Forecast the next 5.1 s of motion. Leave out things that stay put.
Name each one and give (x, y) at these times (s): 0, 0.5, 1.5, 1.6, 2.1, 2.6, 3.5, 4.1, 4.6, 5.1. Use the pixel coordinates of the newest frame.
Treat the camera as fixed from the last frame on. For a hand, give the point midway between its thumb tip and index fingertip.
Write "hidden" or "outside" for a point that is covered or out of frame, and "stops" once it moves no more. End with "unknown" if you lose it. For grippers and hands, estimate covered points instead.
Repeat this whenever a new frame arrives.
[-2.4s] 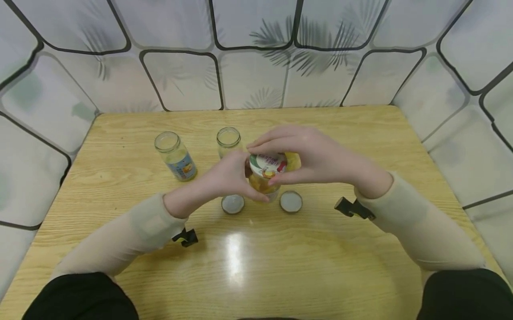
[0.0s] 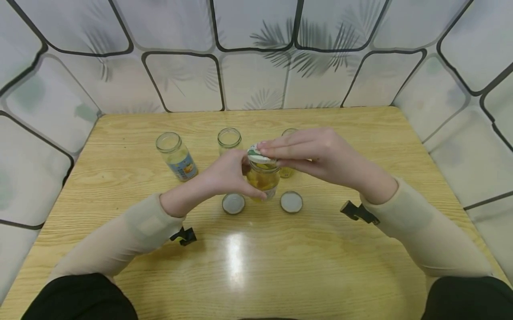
fruit-printed jar lid with white underside: (263, 154) (265, 146) (282, 134) (286, 133) (306, 133) (323, 137) (341, 160) (340, 184) (343, 196) (344, 203)
right hand: (271, 160) (271, 146) (286, 127) (289, 125) (309, 123) (326, 126) (340, 151) (337, 174) (338, 186) (337, 191)

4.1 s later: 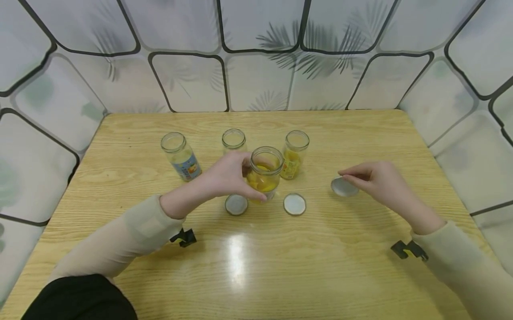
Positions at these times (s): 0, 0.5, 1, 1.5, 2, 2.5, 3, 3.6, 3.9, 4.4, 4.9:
glass jar of yellow peach pieces: (265, 173) (264, 174) (264, 175) (264, 175) (264, 175) (264, 175) (264, 175) (264, 176) (265, 175) (274, 171) (295, 169)
fruit-printed jar lid with white underside: (345, 187) (347, 199) (348, 206) stops
left hand: (268, 183) (268, 184) (268, 184) (268, 184) (268, 185) (268, 185) (268, 185) (267, 185) (268, 185) (275, 184) (300, 181)
right hand: (341, 177) (342, 189) (341, 193) stops

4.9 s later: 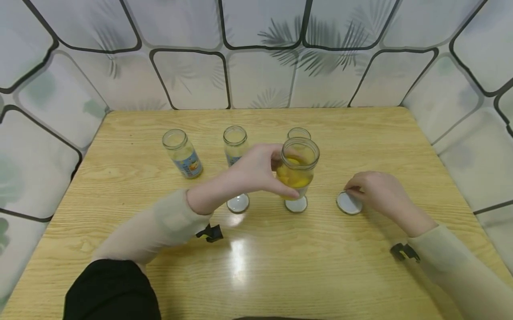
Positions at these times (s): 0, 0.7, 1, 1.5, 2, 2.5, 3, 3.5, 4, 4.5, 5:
glass jar of yellow peach pieces: (297, 167) (327, 171) (332, 172) (335, 173) (334, 174) (333, 175) (335, 173) (335, 173) (335, 174) (343, 163) (346, 160)
left hand: (301, 179) (327, 184) (332, 184) (336, 185) (333, 184) (333, 183) (335, 177) (334, 175) (328, 173) (335, 162) (337, 162)

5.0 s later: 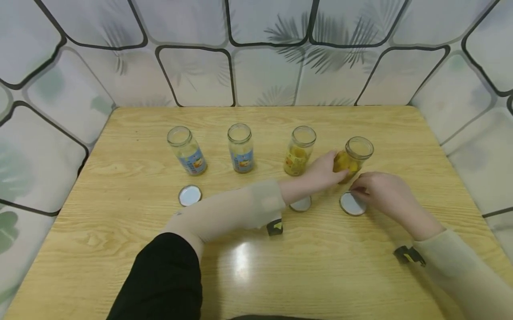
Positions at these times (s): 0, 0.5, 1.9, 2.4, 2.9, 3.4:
glass jar of yellow peach pieces: (352, 160) (351, 160) (359, 153) stops
left hand: (342, 161) (341, 176) (347, 165) (347, 177) (329, 193) unknown

